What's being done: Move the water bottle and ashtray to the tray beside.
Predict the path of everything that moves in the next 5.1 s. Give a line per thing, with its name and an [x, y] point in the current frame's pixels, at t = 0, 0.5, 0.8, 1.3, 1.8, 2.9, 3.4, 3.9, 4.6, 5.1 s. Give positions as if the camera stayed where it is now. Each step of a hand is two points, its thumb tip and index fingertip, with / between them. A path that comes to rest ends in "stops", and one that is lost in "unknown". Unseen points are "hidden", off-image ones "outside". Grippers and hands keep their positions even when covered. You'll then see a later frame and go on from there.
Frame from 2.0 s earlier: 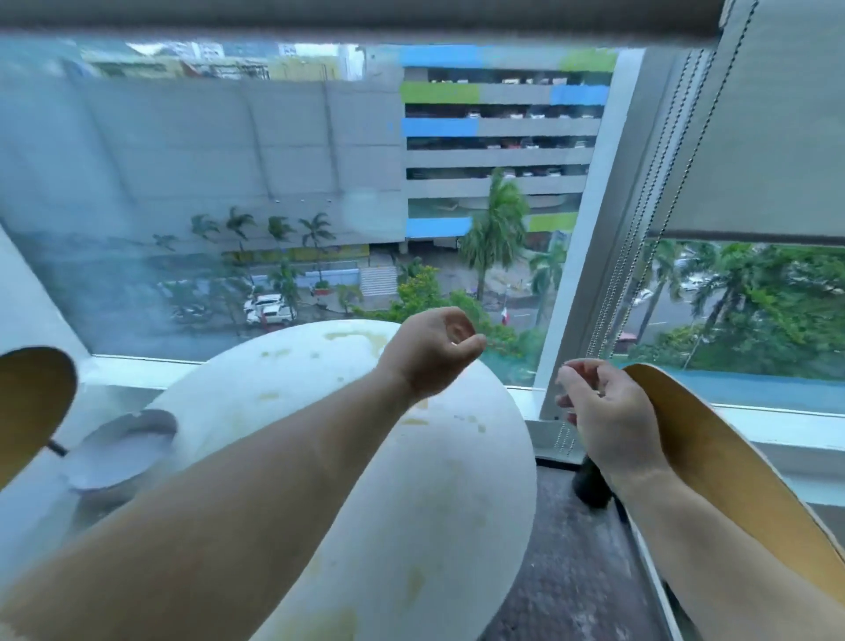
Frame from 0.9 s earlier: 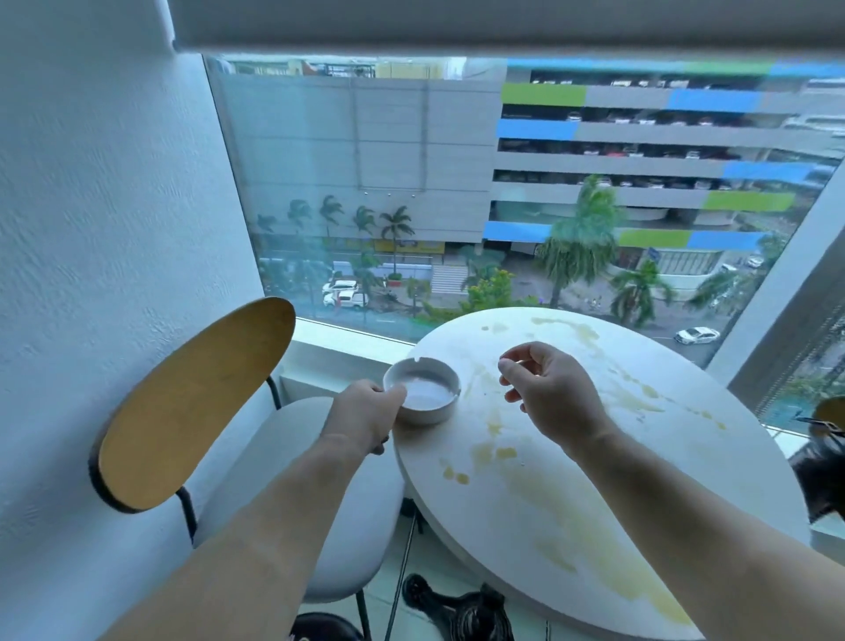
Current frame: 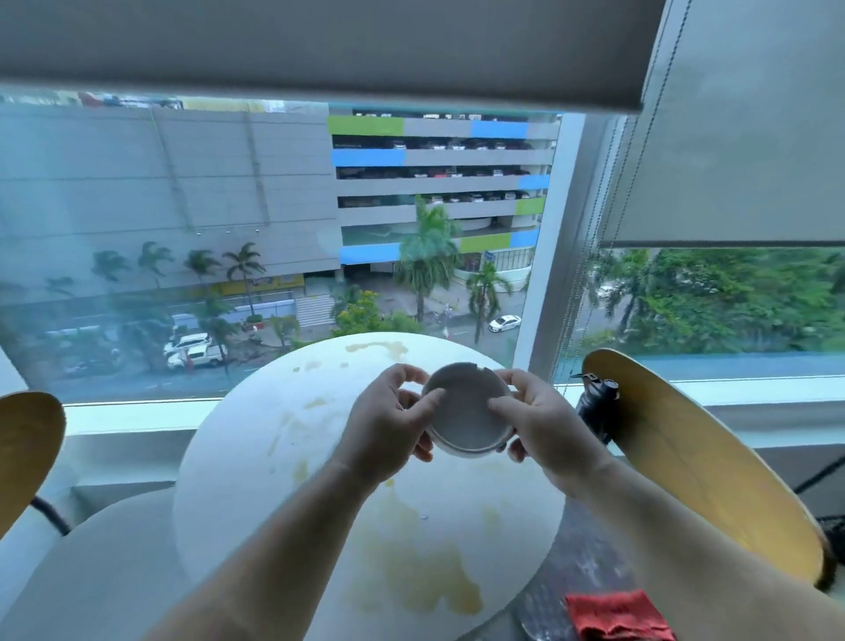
white round ashtray: [466, 408] [618, 417] [593, 476] [571, 537] [565, 531] [541, 475] [539, 463] stops
left hand: [437, 389]/[429, 382] [595, 378]/[576, 384] [578, 377]/[557, 381] [527, 382]/[506, 379] [525, 380]/[502, 380] [529, 379]/[504, 375] [528, 378]/[504, 375] [528, 379]/[504, 376] [531, 374]/[501, 385] [541, 363]/[519, 385]
right hand: [491, 402]/[481, 387] [637, 420]/[629, 402] [617, 488]/[612, 472] [584, 546]/[592, 536] [567, 558]/[584, 534] [542, 494]/[548, 477] [537, 479]/[544, 460] [537, 479]/[544, 458] [561, 474]/[564, 456] [662, 558]/[659, 533]

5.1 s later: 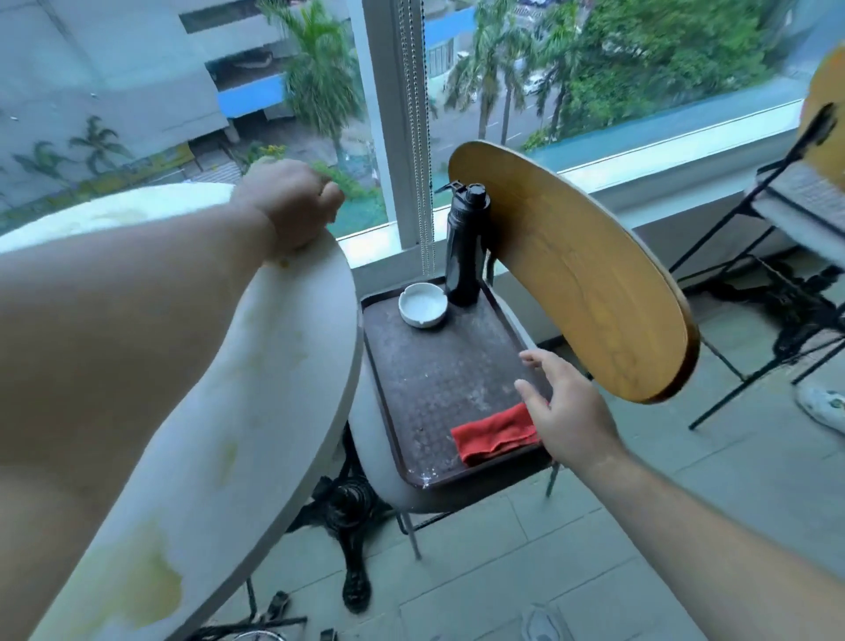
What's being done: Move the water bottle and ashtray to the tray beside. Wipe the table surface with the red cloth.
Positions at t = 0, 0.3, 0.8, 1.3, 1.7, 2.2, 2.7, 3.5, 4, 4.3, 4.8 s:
red cloth: [495, 432] [495, 432] [495, 432] [499, 430] [499, 441] [464, 607] outside outside outside outside outside
left hand: [334, 183]/[324, 223] [436, 200]/[423, 220] [491, 442]/[489, 431] [472, 442]/[465, 432] [477, 465]/[495, 450] [421, 602]/[439, 579] outside outside outside outside outside
right hand: [523, 380]/[522, 354] [560, 417]/[553, 394] [541, 429]/[530, 416] [524, 432]/[511, 409] [514, 437]/[494, 414] [450, 615]/[440, 564] outside outside outside outside outside

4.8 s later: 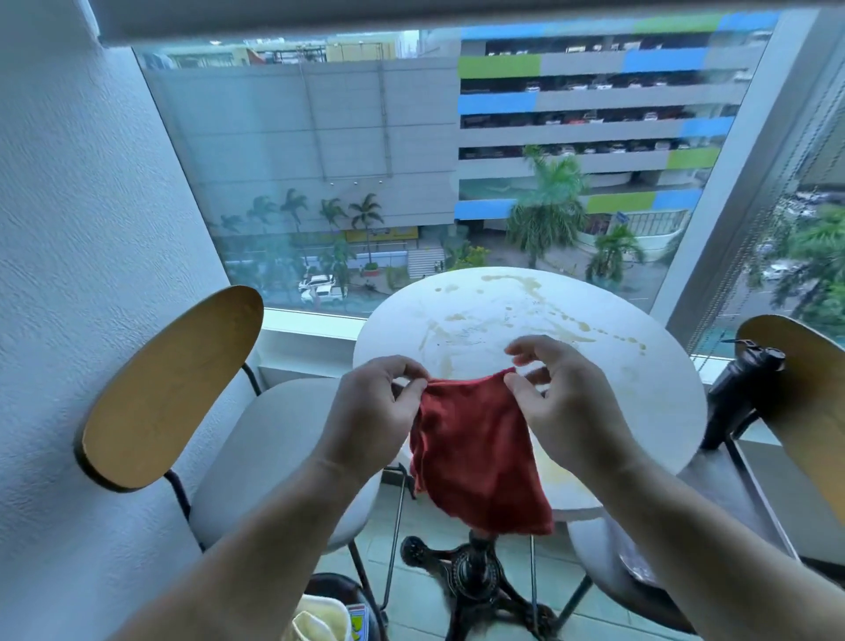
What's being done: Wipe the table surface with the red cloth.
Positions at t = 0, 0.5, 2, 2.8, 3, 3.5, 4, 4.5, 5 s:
red cloth: [475, 449] [462, 450] [430, 428] [461, 414] [457, 424] [428, 377] [434, 413] [427, 360] [436, 396]
left hand: [420, 382]/[428, 384] [444, 456]/[441, 451] [380, 349]/[359, 344] [379, 339]/[365, 336] [377, 336]/[364, 336] [378, 328]/[363, 342] [375, 331]/[369, 338] [371, 338]/[367, 343] [370, 328]/[360, 341]
right hand: [509, 377]/[505, 354] [470, 464]/[464, 457] [445, 499]/[436, 442] [423, 427]/[426, 369] [417, 439]/[418, 396] [391, 383]/[400, 335] [389, 427]/[392, 381] [391, 358]/[399, 320] [384, 417]/[398, 366]

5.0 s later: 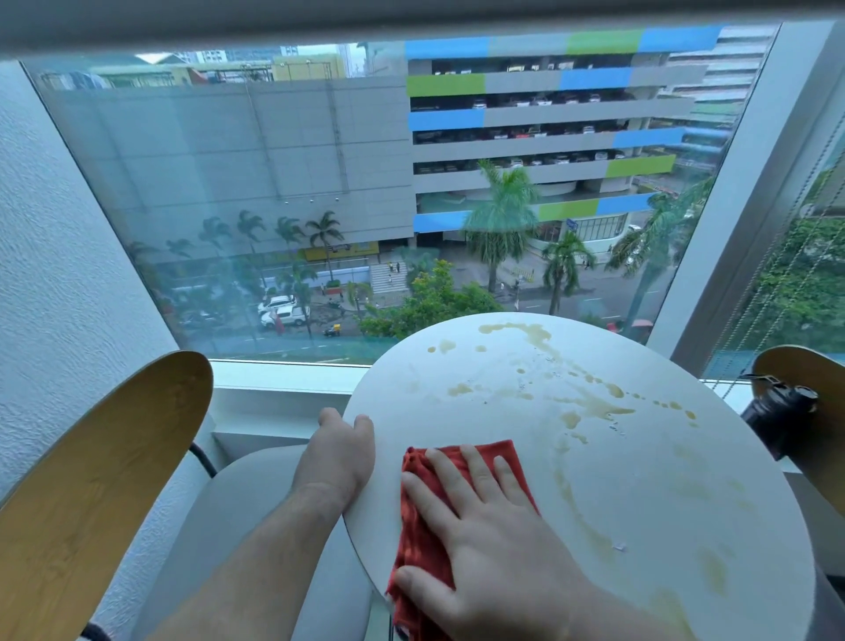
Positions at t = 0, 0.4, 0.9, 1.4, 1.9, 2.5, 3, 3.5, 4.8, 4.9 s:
red cloth: [459, 529] [437, 462] [475, 504] [441, 443] [471, 485] [462, 421] [425, 457] [450, 403] [460, 415] [454, 412]
left hand: [354, 415]/[342, 431] [348, 397]/[345, 421] [348, 401]/[348, 420] [353, 387]/[354, 401] [356, 392]/[354, 409] [356, 384]/[358, 405] [361, 370]/[367, 400] [363, 380]/[358, 403] [377, 362]/[374, 382] [379, 360]/[376, 381]
right hand: [394, 580]/[400, 481] [389, 473]/[395, 406] [411, 539]/[421, 437] [389, 457]/[403, 389] [409, 517]/[423, 418] [422, 424]/[424, 375] [386, 464]/[375, 409] [413, 403]/[413, 360] [416, 421]/[421, 365] [410, 416]/[411, 364]

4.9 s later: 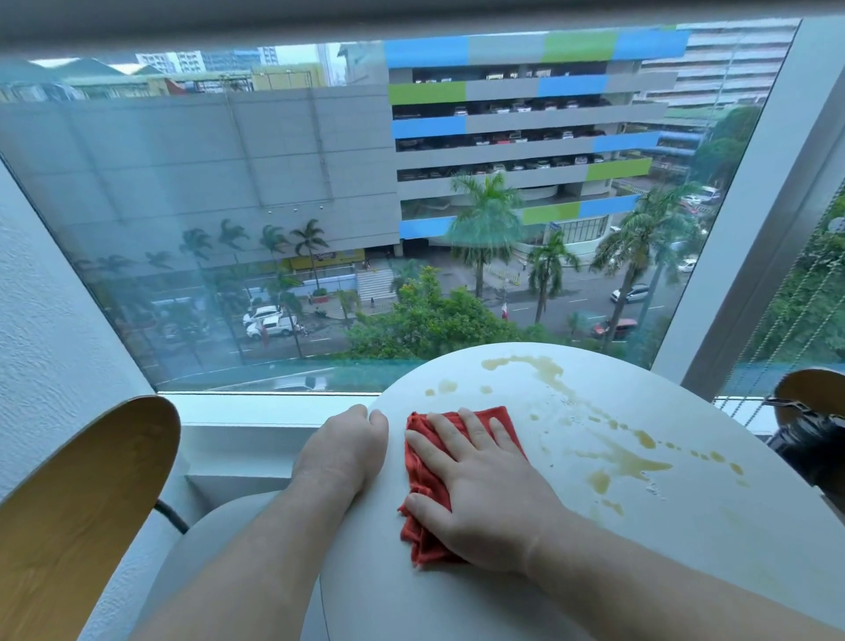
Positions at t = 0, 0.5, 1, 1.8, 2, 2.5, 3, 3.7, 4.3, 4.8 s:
red cloth: [462, 481] [454, 431] [441, 461] [456, 469] [434, 441] [485, 399] [447, 421] [487, 373] [494, 417] [442, 459]
right hand: [409, 491]/[408, 419] [408, 436]/[421, 381] [402, 458]/[394, 403] [412, 472]/[413, 411] [399, 439]/[394, 391] [452, 395]/[458, 356] [414, 421]/[417, 374] [459, 367]/[467, 334] [456, 418]/[455, 372] [397, 475]/[394, 410]

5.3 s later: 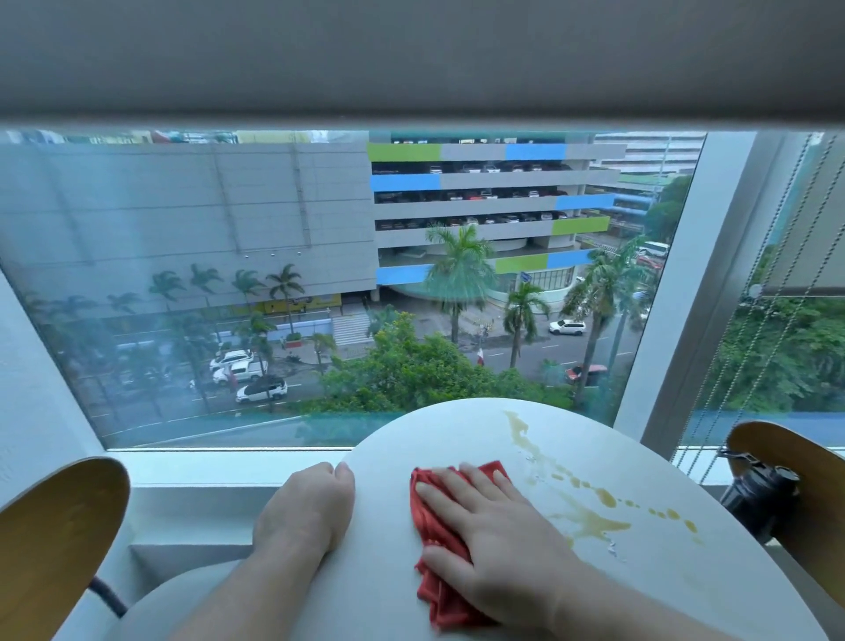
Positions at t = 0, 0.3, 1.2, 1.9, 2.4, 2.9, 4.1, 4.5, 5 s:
red cloth: [465, 538] [418, 516] [461, 571] outside outside outside outside outside outside
left hand: [333, 460]/[333, 491] [332, 461]/[329, 483] [339, 489]/[310, 498] [330, 572]/[279, 588] [317, 574]/[266, 596] [294, 583]/[259, 609] outside/[639, 616] outside/[763, 626] outside/[693, 582]
right hand: [422, 553]/[415, 479] [370, 527]/[375, 458] [409, 583]/[409, 504] outside/[466, 627] outside outside [676, 485]/[656, 461] [654, 453]/[638, 447] [654, 450]/[647, 460]

